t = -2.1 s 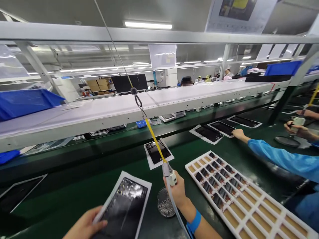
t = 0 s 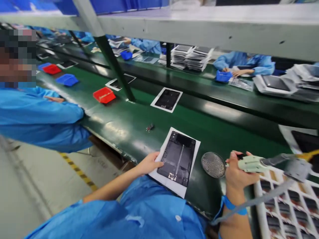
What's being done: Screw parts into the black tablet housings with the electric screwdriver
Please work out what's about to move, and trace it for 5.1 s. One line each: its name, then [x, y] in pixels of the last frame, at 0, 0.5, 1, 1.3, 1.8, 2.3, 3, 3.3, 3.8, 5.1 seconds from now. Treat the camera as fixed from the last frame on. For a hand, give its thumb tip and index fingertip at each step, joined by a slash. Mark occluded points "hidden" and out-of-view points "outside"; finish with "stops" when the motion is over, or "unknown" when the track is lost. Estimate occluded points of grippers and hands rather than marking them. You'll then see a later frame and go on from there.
pale green electric screwdriver: [251, 164] [247, 161] [250, 164] [250, 164] [250, 163] [251, 163] [251, 155] [249, 154] [249, 155] [223, 133]
small black wired part: [152, 126] [152, 127] [153, 127] [162, 131] [193, 138] [193, 138] hidden hidden hidden hidden
left hand: [166, 166]/[166, 161] [153, 126]/[154, 126] [153, 128]/[151, 130] [165, 131]/[164, 131] [196, 140]/[196, 143] [195, 138]/[195, 139] [197, 139]/[196, 142] stops
right hand: [231, 151]/[241, 153] [231, 150]/[239, 152] [232, 151]/[241, 153] [231, 150]/[243, 153] [232, 151]/[242, 153] [232, 151]/[242, 153] [231, 142]/[244, 146] [229, 143]/[243, 146] [230, 143]/[243, 146] [207, 127]/[216, 127]

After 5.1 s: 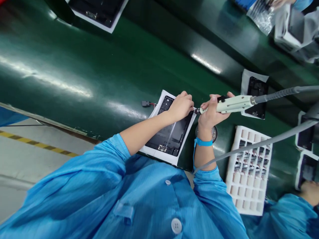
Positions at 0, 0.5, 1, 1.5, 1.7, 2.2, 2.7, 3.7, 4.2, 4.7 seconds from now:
pale green electric screwdriver: [233, 104] [226, 103] [253, 128] [244, 126] [243, 125] [242, 125] [257, 123] [221, 100] [229, 116] [237, 131]
left hand: [192, 106]/[189, 110] [192, 107]/[189, 110] [192, 106]/[190, 110] [192, 106]/[190, 110] [192, 106]/[190, 109] [192, 106]/[190, 110] [190, 106]/[188, 108] [190, 105]/[188, 109] [152, 105]/[151, 105] [137, 104]/[138, 99]
right hand: [216, 95]/[225, 94] [210, 94]/[219, 93] [238, 116]/[248, 114] [227, 115]/[235, 113] [225, 115]/[235, 114] [225, 114]/[236, 112] [231, 108]/[245, 102] [207, 92]/[214, 93] unknown

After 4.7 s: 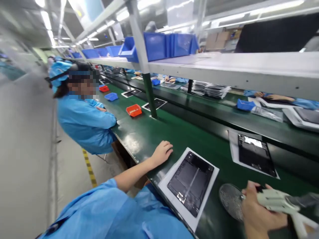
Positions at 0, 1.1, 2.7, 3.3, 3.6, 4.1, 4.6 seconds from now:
pale green electric screwdriver: [274, 200] [260, 190] hidden [310, 215] stops
black tablet housing on white sheet: [190, 183] [199, 124] stops
black tablet housing on white sheet: [255, 154] [255, 154] [194, 190] stops
small black wired part: [178, 154] [178, 154] [178, 154] [162, 143] [162, 145] [166, 143] [172, 147]
left hand: [172, 153]/[174, 150] [199, 124]/[195, 120] [176, 191]/[179, 183] [163, 147]/[162, 142] [163, 148]/[162, 144] [168, 143]/[165, 139] [171, 150]/[175, 147]
right hand: [246, 178]/[260, 185] [249, 180]/[252, 180] unknown

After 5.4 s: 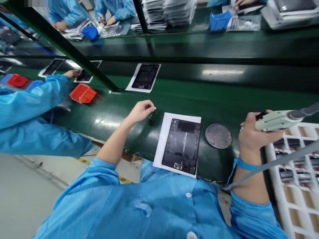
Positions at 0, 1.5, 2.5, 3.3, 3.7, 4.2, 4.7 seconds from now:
pale green electric screwdriver: [275, 121] [262, 120] [254, 117] [226, 112] [247, 117] [244, 121] [250, 115]
small black wired part: [149, 108] [197, 125] hidden hidden hidden hidden hidden
left hand: [156, 110]/[152, 110] [200, 124]/[199, 124] [202, 124]/[199, 126] stops
right hand: [242, 113]/[263, 116] [236, 114]/[248, 111] [222, 112]/[238, 108] [206, 110]/[219, 105] [219, 111]/[235, 109] [219, 116]/[235, 113] [221, 111]/[235, 106]

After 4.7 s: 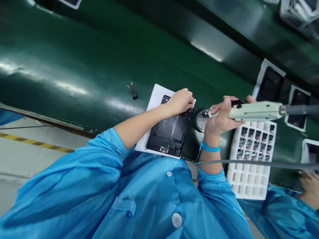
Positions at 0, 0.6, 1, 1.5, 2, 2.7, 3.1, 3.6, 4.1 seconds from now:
pale green electric screwdriver: [253, 111] [228, 100] [231, 103] [235, 104] [233, 104] [232, 103] [231, 104] [235, 105] [235, 106]
left hand: [191, 105]/[189, 108] [189, 104]/[189, 108] [186, 108]/[190, 109] [189, 112]/[189, 113] stops
right hand: [226, 100]/[239, 98] [209, 92]/[220, 90] [213, 91]/[223, 92] [217, 92]/[229, 92] [214, 93]/[227, 92] [215, 92]/[226, 93] [215, 92]/[225, 92] [217, 92]/[227, 92] [217, 93]/[228, 93]

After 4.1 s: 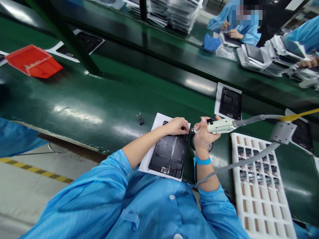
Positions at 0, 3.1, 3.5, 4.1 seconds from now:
black tablet housing on white sheet: [169, 150] [147, 123] [155, 78] [146, 75]
black tablet housing on white sheet: [231, 104] [231, 104] [231, 104] [214, 96]
left hand: [187, 133]/[187, 135] [168, 124]/[160, 115] [167, 76]/[164, 72] [191, 94]/[188, 89]
right hand: [204, 118]/[214, 117] [214, 126]/[212, 124] [216, 127]/[218, 123] [216, 128]/[217, 123]

